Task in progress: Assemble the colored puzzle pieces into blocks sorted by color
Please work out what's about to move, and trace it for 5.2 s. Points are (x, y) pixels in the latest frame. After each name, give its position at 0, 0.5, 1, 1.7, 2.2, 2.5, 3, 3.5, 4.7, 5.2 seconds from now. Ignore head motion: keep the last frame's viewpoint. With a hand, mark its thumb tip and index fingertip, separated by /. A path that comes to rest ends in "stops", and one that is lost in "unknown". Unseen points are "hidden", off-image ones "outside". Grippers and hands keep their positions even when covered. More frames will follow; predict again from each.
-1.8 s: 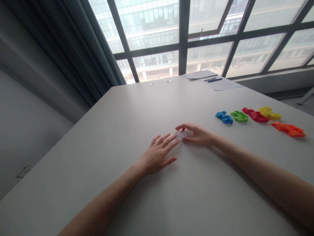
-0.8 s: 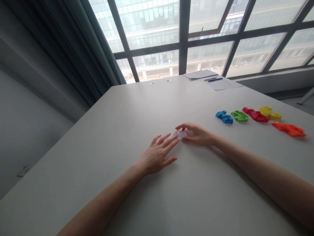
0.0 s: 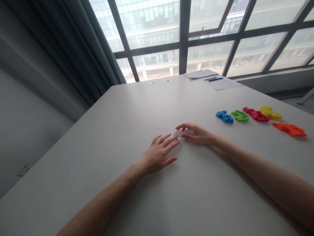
white puzzle block: (179, 134) (179, 134) (179, 135) (181, 136) (185, 133) (192, 128) (192, 129) (192, 129) (193, 130) (254, 137)
left hand: (176, 158)/(180, 143) (176, 158)/(180, 142) (176, 158)/(180, 141) (171, 150)/(175, 141) (167, 144)/(170, 137) unknown
right hand: (182, 135)/(177, 130) (182, 137)/(177, 131) (182, 135)/(177, 131) (184, 141)/(176, 132) (185, 138)/(178, 129) (192, 133)/(185, 124) (198, 138)/(196, 122) (202, 136)/(197, 127) (192, 135)/(188, 129) (251, 142)/(242, 132)

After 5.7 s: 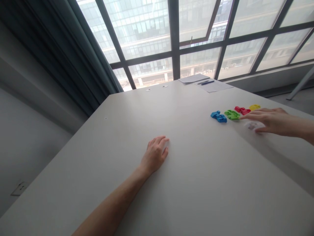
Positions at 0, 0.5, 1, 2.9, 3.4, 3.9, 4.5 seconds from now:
white puzzle block: (251, 130) (256, 126) (256, 126) (256, 126) (256, 126) (255, 125) (206, 135)
yellow puzzle block: (255, 108) (255, 108) (255, 108) (255, 108) (255, 108) (248, 107) hidden
orange puzzle block: (273, 122) (273, 122) (273, 122) (273, 122) (273, 122) (256, 116) (197, 125)
left hand: (166, 148)/(169, 141) (165, 148)/(169, 141) (165, 148)/(169, 141) (164, 148)/(169, 141) (165, 149)/(169, 141) (164, 149)/(169, 141) (157, 141)/(159, 132)

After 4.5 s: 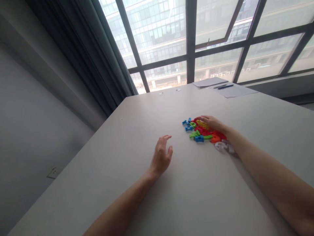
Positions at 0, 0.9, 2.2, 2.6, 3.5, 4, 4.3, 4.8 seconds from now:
white puzzle block: (224, 147) hidden (196, 170) stops
pile of mixed colored puzzle pieces: (202, 132) (178, 146) (173, 143) (169, 139) (170, 141) (171, 143) stops
left hand: (170, 147)/(172, 137) (170, 149)/(173, 145) (174, 142)/(176, 140) (168, 159)/(176, 151) (160, 140)/(160, 130) (158, 138)/(158, 130) (155, 139)/(156, 130) (152, 137)/(152, 131)
right hand: (198, 118)/(195, 121) (202, 156)/(190, 149) (172, 130)/(166, 127) (178, 142)/(173, 141) (170, 132)/(170, 135) (173, 131)/(176, 137) (170, 125)/(169, 119) (170, 134)/(165, 131)

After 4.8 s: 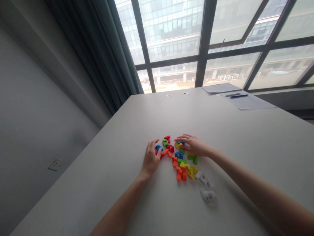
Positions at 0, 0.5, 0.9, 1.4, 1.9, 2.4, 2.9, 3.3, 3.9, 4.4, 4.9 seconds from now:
pile of mixed colored puzzle pieces: (178, 158) (180, 167) (183, 167) (176, 150) (168, 150) (180, 163) (176, 158) (159, 159) (151, 156) (136, 145) (128, 147)
left hand: (160, 148)/(160, 141) (159, 149)/(163, 144) (180, 166)/(180, 150) (173, 160)/(176, 145) (160, 147)/(160, 138) (173, 155)/(177, 148) (171, 174)/(173, 155) (149, 170)/(148, 155) (190, 185)/(197, 174) (146, 156)/(153, 150) (126, 159)/(128, 146)
right hand: (180, 147)/(174, 142) (200, 174)/(189, 160) (200, 183)/(194, 162) (182, 144)/(183, 139) (169, 145)/(166, 140) (201, 168)/(195, 156) (190, 148)/(188, 140) (161, 141)/(161, 135) (187, 125)/(184, 123) (172, 129)/(170, 126) (133, 135)/(137, 132)

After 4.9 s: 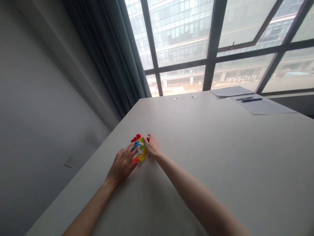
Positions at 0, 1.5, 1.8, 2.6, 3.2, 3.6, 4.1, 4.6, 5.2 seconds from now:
left hand: (136, 160)/(139, 148) (131, 145)/(126, 137) (174, 155)/(174, 146) (179, 164)/(182, 154) stops
right hand: (144, 137)/(146, 134) (242, 167)/(235, 159) (241, 168)/(234, 159) stops

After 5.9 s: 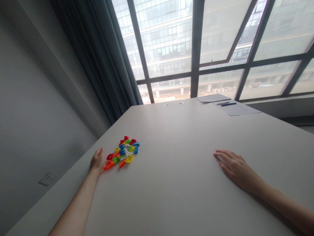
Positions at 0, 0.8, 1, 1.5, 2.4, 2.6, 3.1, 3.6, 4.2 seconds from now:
pile of mixed colored puzzle pieces: (123, 152) (133, 151) (146, 150) (185, 159) (190, 160) stops
right hand: (220, 163)/(214, 156) (221, 164)/(212, 155) (221, 163)/(212, 155) (221, 163)/(211, 155) (211, 152)/(207, 145) (203, 149)/(199, 144) (217, 153)/(211, 148) stops

